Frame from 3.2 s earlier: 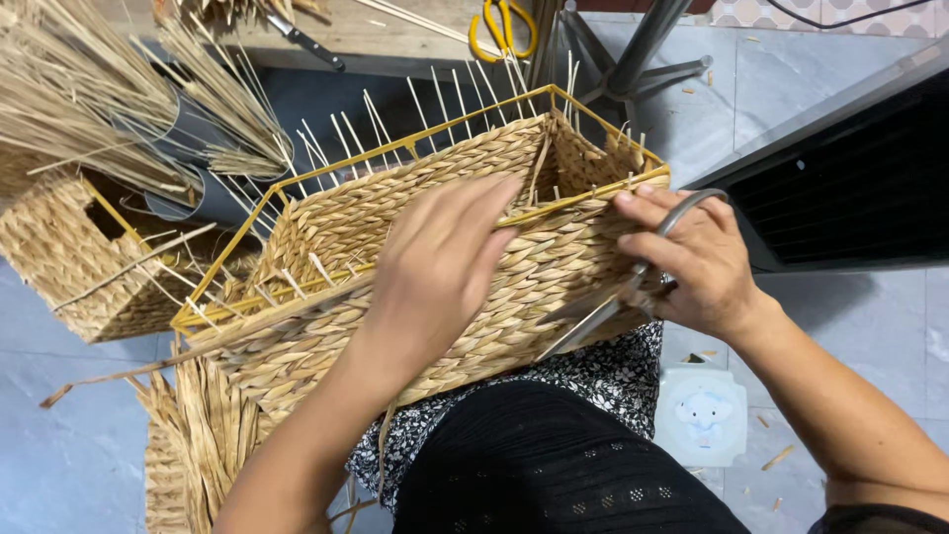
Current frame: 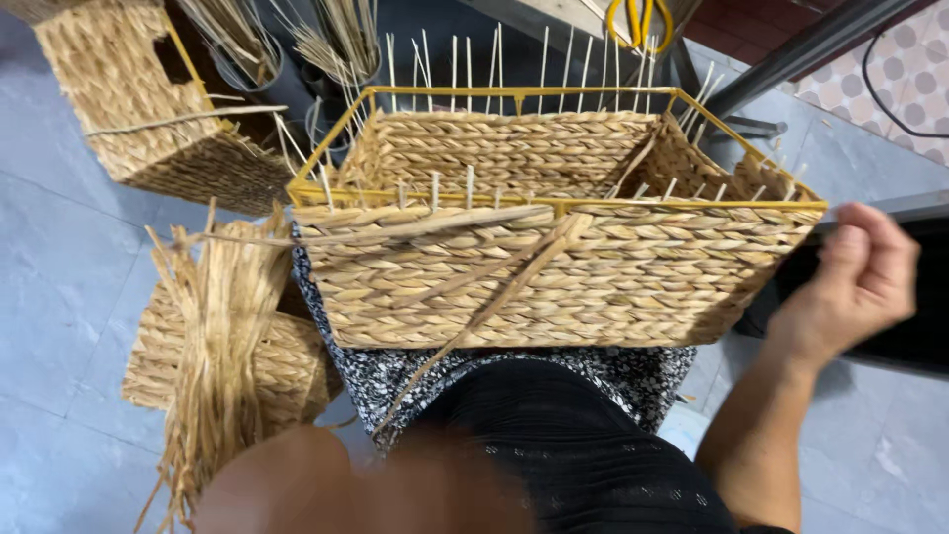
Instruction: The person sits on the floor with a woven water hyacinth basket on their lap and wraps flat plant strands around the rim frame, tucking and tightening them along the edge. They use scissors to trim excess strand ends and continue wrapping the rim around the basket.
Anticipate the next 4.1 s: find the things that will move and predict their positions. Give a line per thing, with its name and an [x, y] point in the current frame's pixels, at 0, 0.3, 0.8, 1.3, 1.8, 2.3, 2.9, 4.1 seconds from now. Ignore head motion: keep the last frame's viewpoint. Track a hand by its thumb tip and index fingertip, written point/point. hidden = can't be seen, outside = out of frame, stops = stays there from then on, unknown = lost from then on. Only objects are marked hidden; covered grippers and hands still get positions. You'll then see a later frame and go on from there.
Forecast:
woven basket with yellow wire rim: [541, 223] [542, 222] [550, 213] [558, 203] [568, 189] [566, 182] [572, 172] [571, 164]
flat water hyacinth strand: [408, 230] [410, 211] [329, 193] [402, 169] [415, 197] [502, 203] [429, 158] [358, 95]
flat water hyacinth strand: [482, 316] [547, 248] [553, 170] [560, 88] [387, 228] [421, 175] [372, 295] [566, 36]
left hand: outside/[575, 510] [547, 270]/[522, 233] [503, 239]/[504, 211] [549, 191]/[543, 178] [536, 194]/[536, 162] [484, 208]/[474, 213] [539, 188]/[534, 179] [546, 165]/[534, 156]
right hand: [852, 227]/[851, 214] [703, 218]/[702, 204] [560, 205]/[561, 186] [583, 177]/[590, 156] [572, 165]/[563, 158] [569, 167]/[583, 165] [582, 163]/[584, 150] [561, 148]/[562, 131]

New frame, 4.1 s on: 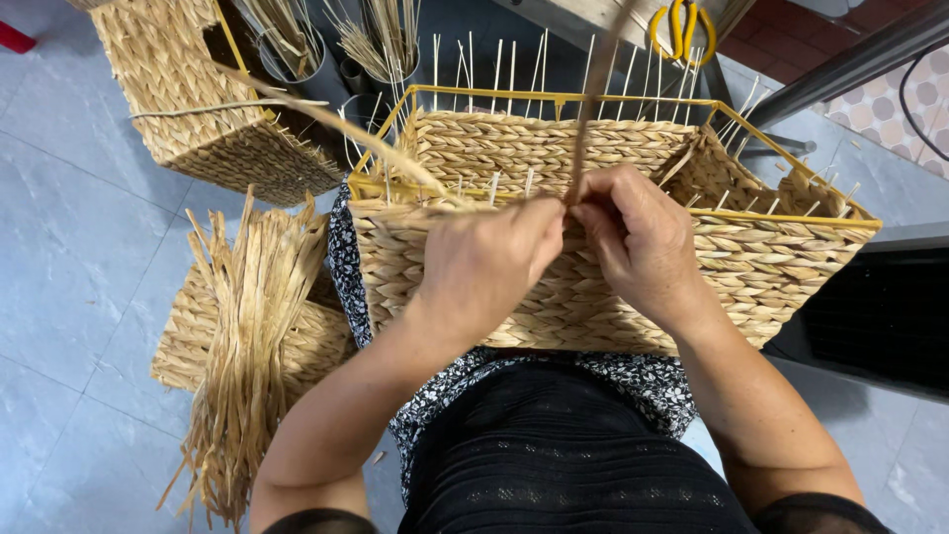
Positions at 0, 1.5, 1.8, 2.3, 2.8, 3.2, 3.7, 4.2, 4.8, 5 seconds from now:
woven basket with yellow wire rim: [589, 227] [593, 218] [592, 215] [595, 215] [597, 216] [597, 216] [601, 213] stops
flat water hyacinth strand: [371, 144] [365, 264] [356, 201] [361, 139] [336, 175] [401, 244] [327, 268] [455, 257] [346, 205] [348, 208]
flat water hyacinth strand: [590, 96] [378, 186] [344, 175] [377, 202] [393, 196] [405, 194] [378, 189] [381, 212] [493, 210] [390, 215]
left hand: [561, 222]/[549, 212] [515, 212]/[525, 194] [514, 203]/[501, 181] [518, 202]/[506, 191] [474, 197]/[471, 195] [492, 203]/[483, 195] [521, 184]/[530, 156] [532, 228]/[543, 199] [467, 199]/[458, 185] [510, 222]/[512, 203]
right hand: [576, 205]/[579, 189] [585, 188]/[580, 177] [541, 209]/[542, 184] [551, 190]/[555, 175] [556, 197]/[553, 182] [557, 201]/[547, 188] [562, 184]/[567, 174] [555, 187]/[555, 174] [555, 183]/[563, 178] [555, 183]/[565, 174]

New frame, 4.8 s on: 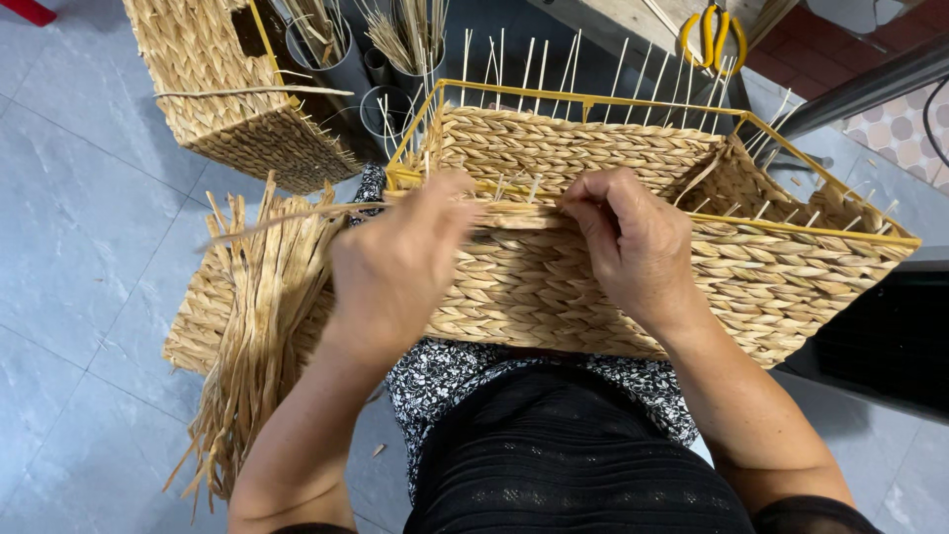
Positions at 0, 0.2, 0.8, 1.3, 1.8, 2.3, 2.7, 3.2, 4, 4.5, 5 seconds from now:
flat water hyacinth strand: [348, 209] [351, 212] [351, 226] [350, 244] [368, 247] [358, 255] [469, 261] stops
flat water hyacinth strand: [504, 223] [395, 222] [373, 208] [471, 118] [474, 215] [448, 200] [458, 233] stops
flat water hyacinth strand: hidden hidden hidden hidden hidden hidden hidden hidden hidden [248, 236] [341, 252]
left hand: [478, 211]/[470, 195] [523, 238]/[527, 219] [512, 208]/[510, 200] [526, 211]/[510, 205] [531, 231]/[535, 217] [476, 204]/[457, 201] [363, 223]/[362, 209] [423, 270]/[414, 240] [278, 240]/[275, 237] [249, 212]/[244, 202] [228, 305]/[239, 302]
right hand: [571, 199]/[581, 194] [571, 198]/[583, 190] [584, 209]/[573, 192] [544, 197]/[551, 181] [544, 202]/[544, 192] [537, 196]/[545, 188] [793, 218]/[791, 205] [868, 274]/[840, 247] [777, 248]/[754, 243] [781, 266]/[759, 257] unknown

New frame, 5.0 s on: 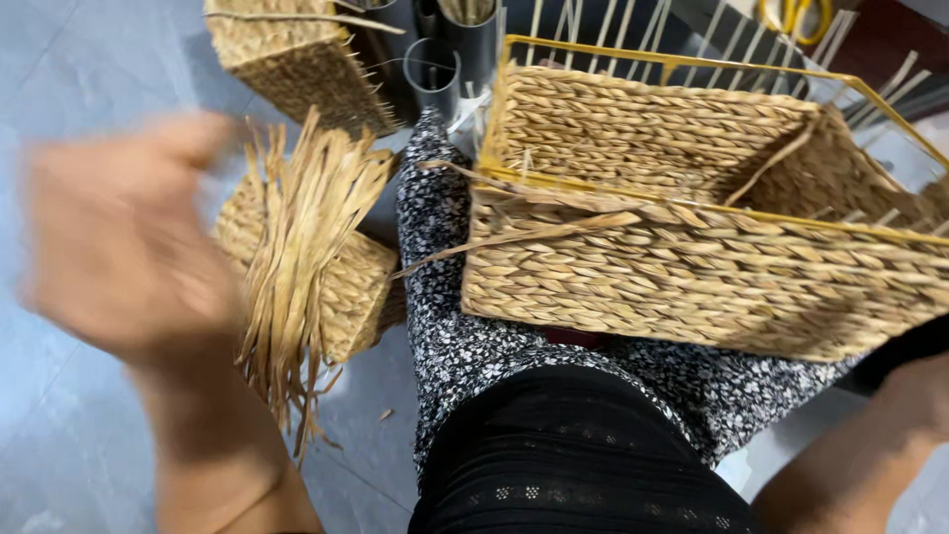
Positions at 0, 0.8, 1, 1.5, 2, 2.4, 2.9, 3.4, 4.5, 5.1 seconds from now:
woven basket with yellow wire rim: [692, 207] [693, 229] [688, 234] [680, 238] [675, 242] [673, 245] [674, 248] [677, 246] [684, 237] [682, 238]
flat water hyacinth strand: [519, 239] [431, 266] [432, 268] [432, 240] [441, 269] [417, 279] [419, 300] [425, 293] hidden hidden
flat water hyacinth strand: [526, 190] [486, 185] [486, 193] [472, 184] [492, 208] [470, 206] [481, 224] [474, 253] hidden hidden
flat water hyacinth strand: [382, 177] [606, 227] [608, 247] [440, 267] [435, 309] [579, 228] [459, 241] [510, 288] [432, 226] [373, 229]
left hand: [246, 178]/[261, 177] [602, 239]/[603, 218] [603, 246]/[601, 230] [587, 241]/[590, 228] [582, 255]/[585, 246] [566, 239]/[572, 223] [583, 259]/[576, 235] [573, 261]/[583, 248] [562, 247]/[558, 243] [538, 222]/[530, 214]

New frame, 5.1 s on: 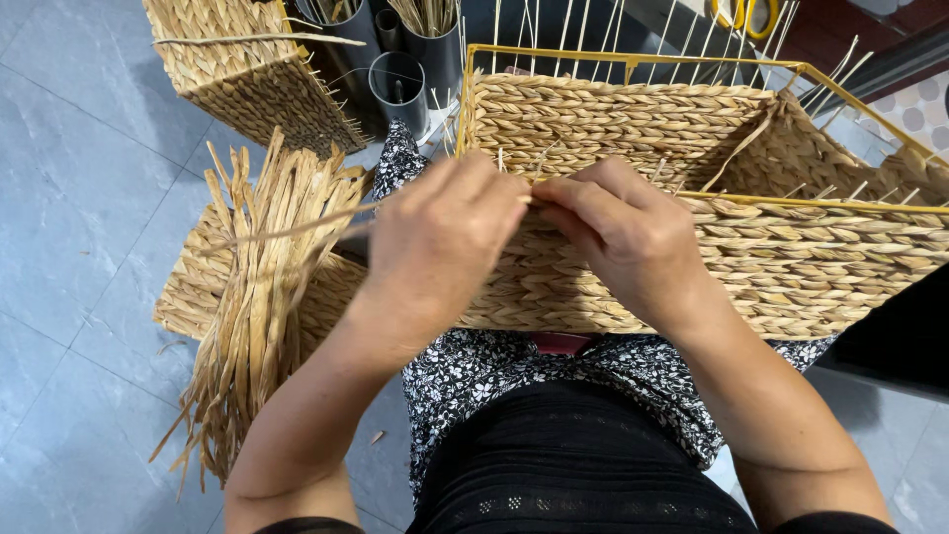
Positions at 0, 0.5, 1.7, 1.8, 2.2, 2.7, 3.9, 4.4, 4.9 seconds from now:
woven basket with yellow wire rim: [682, 203] [677, 207] [669, 201] [668, 201] [667, 202] [663, 203] [652, 212] [651, 213] [636, 219]
flat water hyacinth strand: [334, 218] [419, 147] [366, 260] [372, 253] [364, 251] [369, 248] [336, 236] [481, 113] [326, 156]
left hand: [521, 198]/[511, 189] [521, 197]/[527, 152] [527, 233]/[505, 221] [532, 231]/[511, 221] [515, 215]/[509, 208] [510, 234]/[503, 229] [495, 205]/[482, 197] [498, 189]/[500, 184] [493, 222]/[485, 192]
right hand: [548, 211]/[550, 187] [569, 188]/[573, 180] [558, 189]/[566, 183] [558, 186]/[567, 181] [554, 190]/[565, 181] [542, 199]/[562, 189] [517, 217]/[520, 191] [526, 194]/[531, 185] [516, 196]/[517, 183]

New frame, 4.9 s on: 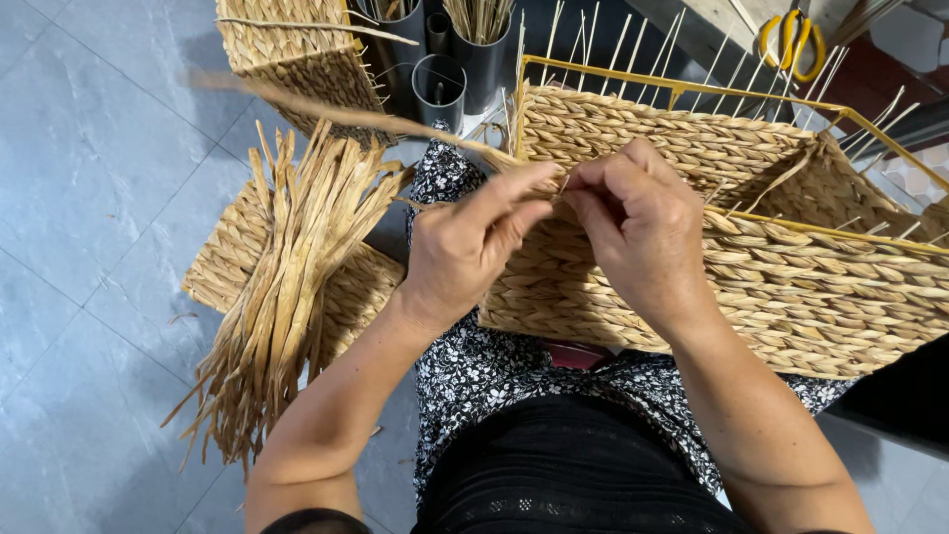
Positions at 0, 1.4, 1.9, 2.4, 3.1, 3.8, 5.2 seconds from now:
woven basket with yellow wire rim: [709, 227] [660, 227] [696, 219] [701, 209] stops
flat water hyacinth strand: [378, 122] [423, 183] [424, 186] [423, 175] [433, 136] [416, 140] [379, 164]
flat water hyacinth strand: hidden [312, 199] [224, 86] [123, 152] [387, 241] [364, 246] [447, 134]
left hand: [546, 215]/[544, 179] [346, 158]/[339, 157] [182, 103]/[197, 67] [175, 193]/[140, 163] [559, 202]/[565, 174] [541, 219]/[529, 187] [519, 202]/[502, 168]
right hand: [571, 191]/[575, 177] [580, 182]/[583, 171] [576, 187]/[589, 177] [581, 182]/[592, 174] [588, 210]/[606, 207] [576, 156]/[592, 149] [552, 169]/[553, 154]

